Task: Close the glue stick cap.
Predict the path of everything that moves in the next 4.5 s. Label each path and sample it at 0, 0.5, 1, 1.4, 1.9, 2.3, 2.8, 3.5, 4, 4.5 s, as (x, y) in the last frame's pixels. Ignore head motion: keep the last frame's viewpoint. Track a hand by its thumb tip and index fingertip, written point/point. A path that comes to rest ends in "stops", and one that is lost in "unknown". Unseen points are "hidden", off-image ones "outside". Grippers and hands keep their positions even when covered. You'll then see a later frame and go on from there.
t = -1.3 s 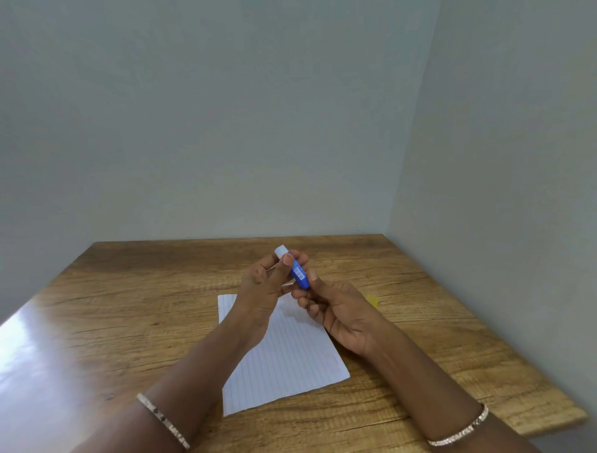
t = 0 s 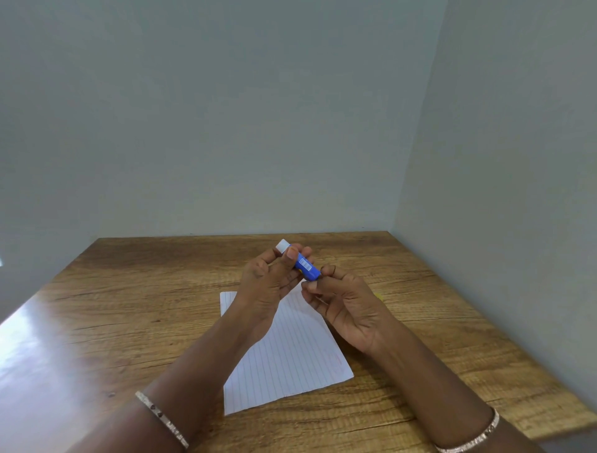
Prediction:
right hand: (307, 286)/(313, 276) (308, 284)/(314, 271) (309, 280)/(313, 272) (313, 269)/(306, 274) (314, 266)/(304, 275) (314, 270)/(311, 269) (313, 281)/(316, 272) (311, 270)/(308, 274) (309, 273)/(310, 268) (302, 284)/(317, 275)

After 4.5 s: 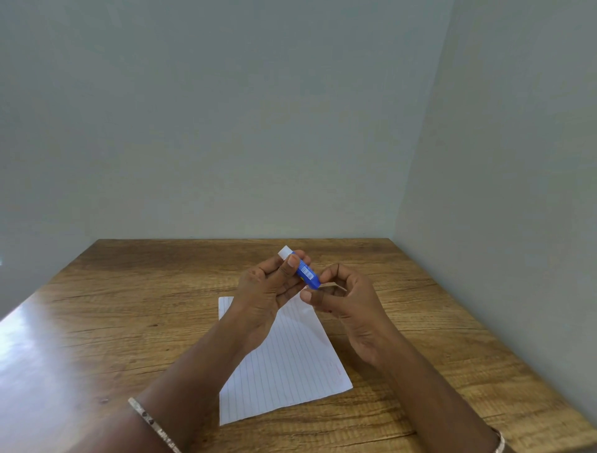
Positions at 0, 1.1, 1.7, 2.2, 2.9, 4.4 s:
blue glue stick: (300, 268) (299, 269) (298, 266) (296, 273) (307, 288) (316, 294)
yellow glue stick cap: hidden hidden hidden (376, 310) (353, 278) (319, 269)
left hand: (293, 259)/(303, 252) (295, 260)/(303, 255) (293, 258)/(303, 253) (295, 260)/(303, 259) (317, 290)/(312, 271) (317, 283)/(322, 285)
right hand: (302, 291)/(317, 282) (307, 293)/(315, 281) (314, 278)/(313, 277) (376, 265)/(382, 270) (342, 282)/(353, 269) (297, 319)/(313, 257)

